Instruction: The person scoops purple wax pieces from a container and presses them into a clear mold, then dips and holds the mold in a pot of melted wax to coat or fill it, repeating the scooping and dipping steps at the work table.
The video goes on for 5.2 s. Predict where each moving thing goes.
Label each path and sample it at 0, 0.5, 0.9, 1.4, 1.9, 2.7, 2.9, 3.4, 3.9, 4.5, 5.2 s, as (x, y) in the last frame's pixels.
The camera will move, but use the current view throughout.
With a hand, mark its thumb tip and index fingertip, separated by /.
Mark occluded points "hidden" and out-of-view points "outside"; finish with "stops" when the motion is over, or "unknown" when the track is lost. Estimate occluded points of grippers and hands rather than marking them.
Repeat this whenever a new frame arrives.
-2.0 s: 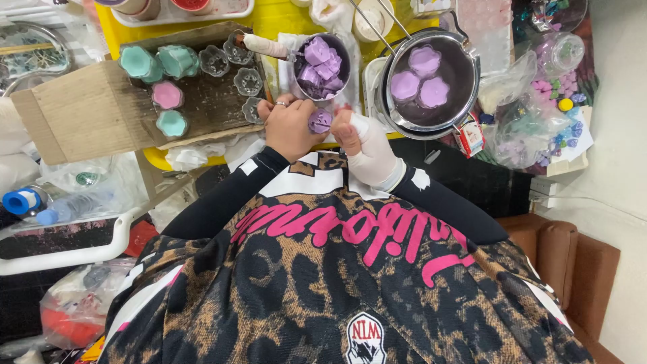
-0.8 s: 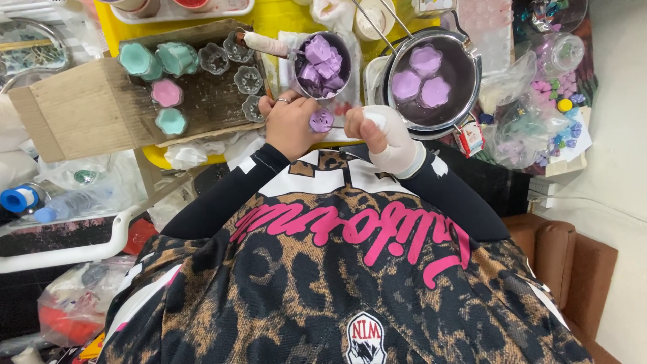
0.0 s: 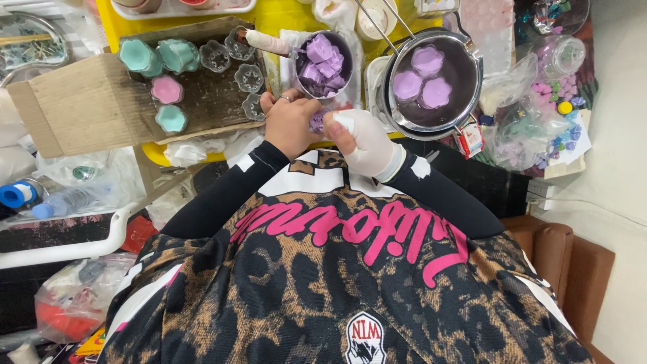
clear flower-shaped mold: (318, 122) (320, 123) (324, 123) (325, 126) (324, 127) (323, 126) (320, 126) (329, 129) (331, 121) (325, 113) (322, 98)
thin metal scraping tool: (332, 127) (333, 129) (333, 130) (343, 125) (341, 127) (344, 132) (345, 134) (347, 137) (355, 134) (348, 136) (351, 124)
left hand: (323, 133)/(319, 112) (321, 136)/(319, 114) (328, 134)/(320, 115) (322, 139)/(327, 108) (326, 140)/(313, 117) (325, 138)/(314, 118) (329, 140)/(314, 118) (334, 143)/(330, 112) (342, 135)/(340, 109) (337, 123)/(331, 103) (341, 115)/(323, 87)
right hand: (330, 125)/(337, 141) (338, 123)/(339, 139) (355, 119)/(354, 140) (378, 120)/(369, 132) (369, 126)/(364, 139) (340, 128)/(340, 138) (329, 130)/(335, 140) (358, 144)/(377, 149) (374, 141)/(387, 150) (359, 156)/(381, 163) (367, 140)/(379, 150)

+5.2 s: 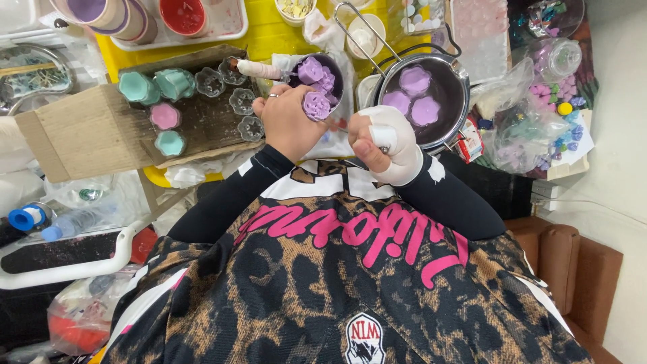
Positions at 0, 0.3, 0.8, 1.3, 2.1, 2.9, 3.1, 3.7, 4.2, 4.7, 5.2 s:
clear flower-shaped mold: (316, 106) (315, 100) (315, 97) (314, 96) (311, 100) (311, 100) (308, 98) (312, 96) (311, 98) (303, 99) (288, 101)
thin metal scraping tool: (340, 129) (341, 121) (343, 119) (345, 116) (359, 112) (340, 117) (334, 119) (332, 123) (341, 111) (348, 105) (342, 126)
left hand: (335, 122)/(316, 96) (327, 117)/(312, 95) (328, 105)/(305, 101) (317, 109)/(298, 99) (324, 111)/(313, 87) (324, 112)/(310, 83) (323, 109)/(307, 85) (326, 108)/(299, 83) (323, 123)/(299, 87) (308, 119)/(286, 80) (300, 116)/(276, 85)
right hand: (355, 144)/(369, 153) (356, 136)/(369, 145) (365, 132)/(369, 143) (365, 125)/(363, 139) (426, 110)/(409, 133) (363, 117)/(351, 138) (346, 137)/(351, 149) (335, 150)/(345, 154) (376, 106)/(357, 126) (382, 104)/(364, 120) (348, 141)/(345, 141)

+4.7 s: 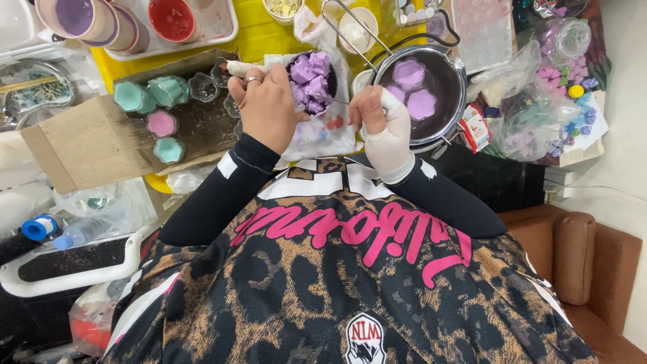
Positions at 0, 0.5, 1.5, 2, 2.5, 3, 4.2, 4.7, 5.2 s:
clear flower-shaped mold: (297, 97) (282, 100) (254, 117) (264, 109) (265, 106) (260, 94) (320, 105) (309, 102) (311, 107)
thin metal scraping tool: (340, 101) (336, 122) (273, 74) (276, 77) (283, 86) (290, 85) (349, 104) (321, 102) (332, 114)
rolled white tissue: (243, 69) (243, 69) (243, 69) (270, 57) (287, 47) (348, 59) (380, 116) (343, 137) (355, 147)
left hand: (304, 117)/(279, 79) (296, 115)/(269, 85) (282, 115)/(254, 98) (292, 114)/(266, 91) (292, 112)/(265, 91) (286, 98)/(259, 80) (325, 127)/(325, 85) (296, 118)/(309, 83) (293, 118)/(311, 91)
right hand: (373, 98)/(357, 115) (343, 138)/(340, 137) (282, 93)/(275, 70) (295, 68)/(275, 38) (301, 66)/(292, 39) (338, 68)/(345, 59) (379, 130)/(389, 131) (353, 152)/(357, 158) (360, 160)/(363, 169)

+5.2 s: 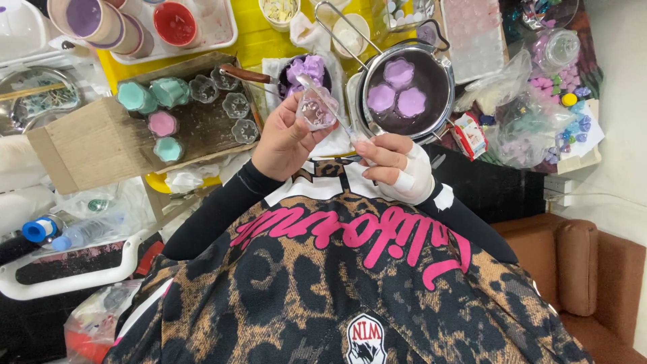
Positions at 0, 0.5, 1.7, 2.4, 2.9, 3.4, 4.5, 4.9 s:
clear flower-shaped mold: (316, 109) (310, 106) (308, 93) (313, 72) stops
thin metal scraping tool: (337, 116) (362, 86) (322, 121) (330, 113) (340, 105) (329, 112) (323, 105) (329, 109)
rolled white tissue: (362, 145) (426, 127) (338, 142) hidden hidden hidden hidden hidden
left hand: (299, 120)/(316, 94) (295, 120)/(307, 77) (262, 58)/(301, 56) (273, 31)/(303, 12) (276, 34)/(303, 14) (267, 36)/(304, 27) (280, 38)/(308, 41) (274, 34)/(303, 34)
right hand: (364, 162)/(368, 171) (417, 133)/(451, 126) (341, 160)/(345, 162) (355, 158)/(357, 154) (370, 148)/(375, 151) (356, 152)/(357, 156) (341, 137)/(339, 137) (354, 142)/(356, 148)

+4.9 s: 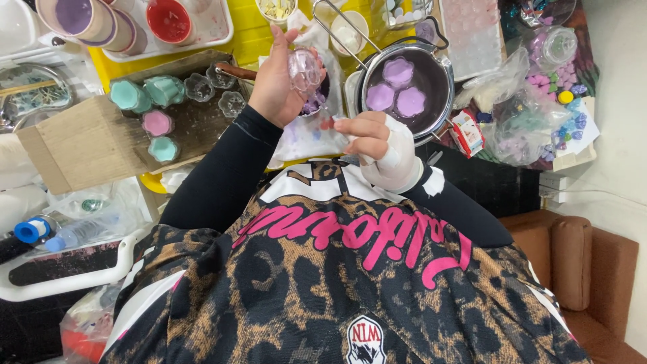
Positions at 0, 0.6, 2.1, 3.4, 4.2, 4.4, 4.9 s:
clear flower-shaped mold: (305, 70) (305, 73) (310, 71) (295, 63) (308, 70) (312, 66) (313, 58)
thin metal scraping tool: (326, 107) (326, 105) (323, 106) (334, 90) (320, 105) (324, 104) (336, 99)
rolled white tissue: hidden (363, 152) hidden hidden hidden hidden (362, 136)
left hand: (270, 31)/(299, 31) (268, 32)/(294, 31) (291, 30)/(293, 21) (269, 33)/(289, 28) (295, 36)/(304, 25) (301, 34)/(308, 21) (301, 27)/(306, 6)
right hand: (351, 141)/(354, 146) (353, 140)/(352, 144) (346, 149)/(342, 145) (365, 130)/(371, 135) (338, 144)/(339, 142) (347, 145)/(347, 145) (357, 142)/(363, 143)

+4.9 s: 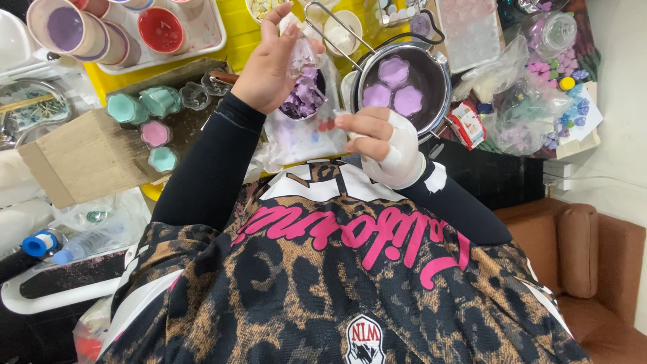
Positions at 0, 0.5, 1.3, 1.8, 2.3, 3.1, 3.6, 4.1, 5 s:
clear flower-shaped mold: (303, 59) (300, 67) (291, 61) (294, 67) (298, 70) (296, 74) stops
thin metal scraping tool: (326, 99) (318, 92) (319, 96) (312, 109) (310, 96) (314, 97) (318, 107) stops
rolled white tissue: (354, 134) (344, 136) (353, 134) hidden hidden (343, 132) (356, 147) (348, 135) (349, 144)
left hand: (288, 28)/(293, 6) (273, 29)/(296, 25) (254, 26)/(281, 21) (261, 33)/(280, 23) (266, 33)/(282, 26) (264, 39)/(280, 30) (265, 41)/(280, 28) (268, 43)/(277, 29) (270, 45)/(277, 30)
right hand: (349, 141)/(354, 142) (339, 127)/(338, 128) (354, 136)/(354, 140) (339, 148)/(338, 148) (330, 139)/(326, 136) (338, 129)/(340, 134) (348, 140)/(352, 144) (342, 132)/(343, 136) (350, 147)/(354, 150)

